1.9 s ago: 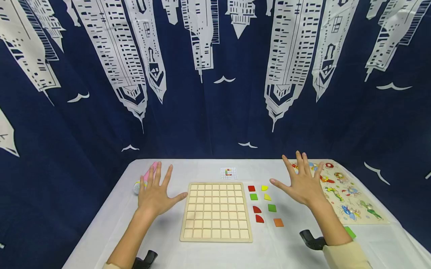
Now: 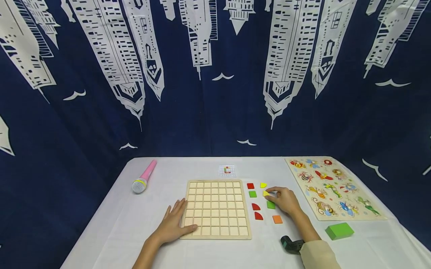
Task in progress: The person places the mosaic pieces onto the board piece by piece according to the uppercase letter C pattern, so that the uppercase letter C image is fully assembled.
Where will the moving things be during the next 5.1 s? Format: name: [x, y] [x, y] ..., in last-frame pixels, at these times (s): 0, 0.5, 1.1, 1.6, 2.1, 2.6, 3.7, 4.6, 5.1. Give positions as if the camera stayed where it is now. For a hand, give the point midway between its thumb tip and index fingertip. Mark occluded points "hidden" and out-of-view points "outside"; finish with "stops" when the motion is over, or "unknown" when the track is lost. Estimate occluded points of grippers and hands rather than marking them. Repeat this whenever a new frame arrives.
yellow quarter-circle mosaic piece: [266, 194] [260, 188] [228, 177] [222, 190] stops
red square mosaic piece: [251, 186] [251, 186] [251, 186] [251, 186] [251, 186] hidden [251, 186] [242, 179] [216, 182]
right hand: [270, 194] [263, 189] [233, 177] [226, 190] [226, 191] [236, 185] [258, 186] [249, 180] [223, 182]

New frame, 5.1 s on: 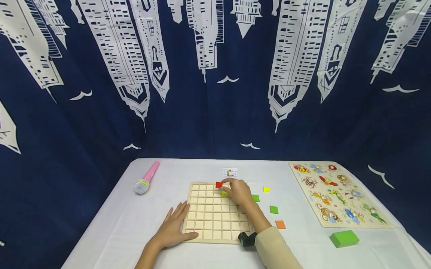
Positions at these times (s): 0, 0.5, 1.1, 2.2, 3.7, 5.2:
red square mosaic piece: [219, 185] [217, 193] stops
yellow quarter-circle mosaic piece: [266, 189] [266, 189] [266, 189] [266, 189] [266, 188] [213, 186]
right hand: [226, 185] [224, 192] [242, 187] [271, 191] [273, 189] [220, 186]

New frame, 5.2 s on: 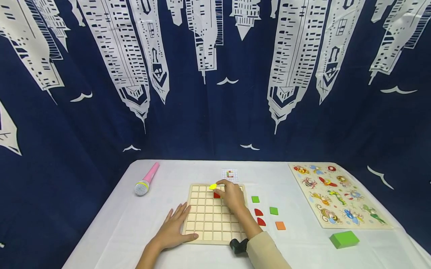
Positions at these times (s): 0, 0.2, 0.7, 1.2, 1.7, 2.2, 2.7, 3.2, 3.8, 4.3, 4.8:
yellow quarter-circle mosaic piece: [213, 187] [210, 192] stops
green square mosaic piece: [255, 199] [255, 199] [255, 199] [255, 199] [255, 199] [255, 199] [255, 199] [254, 195] [228, 186] [211, 194] [209, 200]
right hand: [220, 187] [217, 192] [216, 194] [217, 194] [233, 185] [259, 188] [262, 199] [260, 196] [233, 187] [217, 194] [215, 200]

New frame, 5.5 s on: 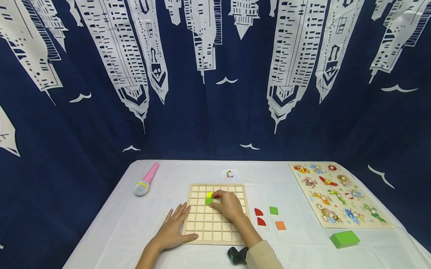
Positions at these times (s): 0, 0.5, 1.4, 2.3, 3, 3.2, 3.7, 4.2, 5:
green square mosaic piece: [274, 211] [274, 211] [274, 210] [254, 197] [213, 203] [211, 207] stops
right hand: [216, 200] [243, 195] [280, 211] [260, 199] [220, 203] [217, 206] [215, 208] [217, 207] [263, 206]

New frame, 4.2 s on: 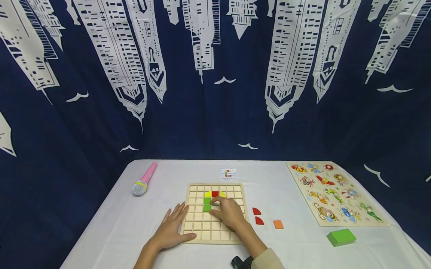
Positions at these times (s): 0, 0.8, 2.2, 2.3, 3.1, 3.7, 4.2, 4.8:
red quarter-circle mosaic piece: [257, 211] [257, 211] [261, 205] [261, 205] [264, 203] [263, 204] [248, 202] [209, 212]
right hand: [215, 207] [261, 205] [266, 206] [265, 206] [269, 204] [270, 205] [253, 204] [215, 213]

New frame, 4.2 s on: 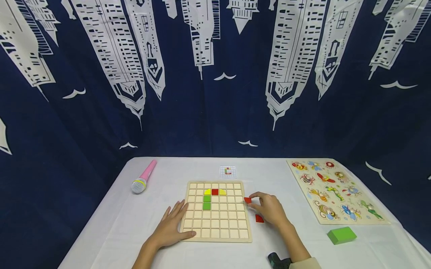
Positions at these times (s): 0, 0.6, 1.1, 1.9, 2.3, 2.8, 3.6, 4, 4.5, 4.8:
red quarter-circle mosaic piece: [248, 200] [209, 211] [207, 213] stops
orange square mosaic piece: [278, 223] [278, 223] [278, 223] [278, 223] [278, 222] [279, 221] [260, 214] [230, 214] [216, 215] [215, 214]
right hand: [253, 202] [215, 212] [212, 214] [233, 210] [267, 213] [284, 222] [265, 215] [236, 215] [222, 215] [221, 214]

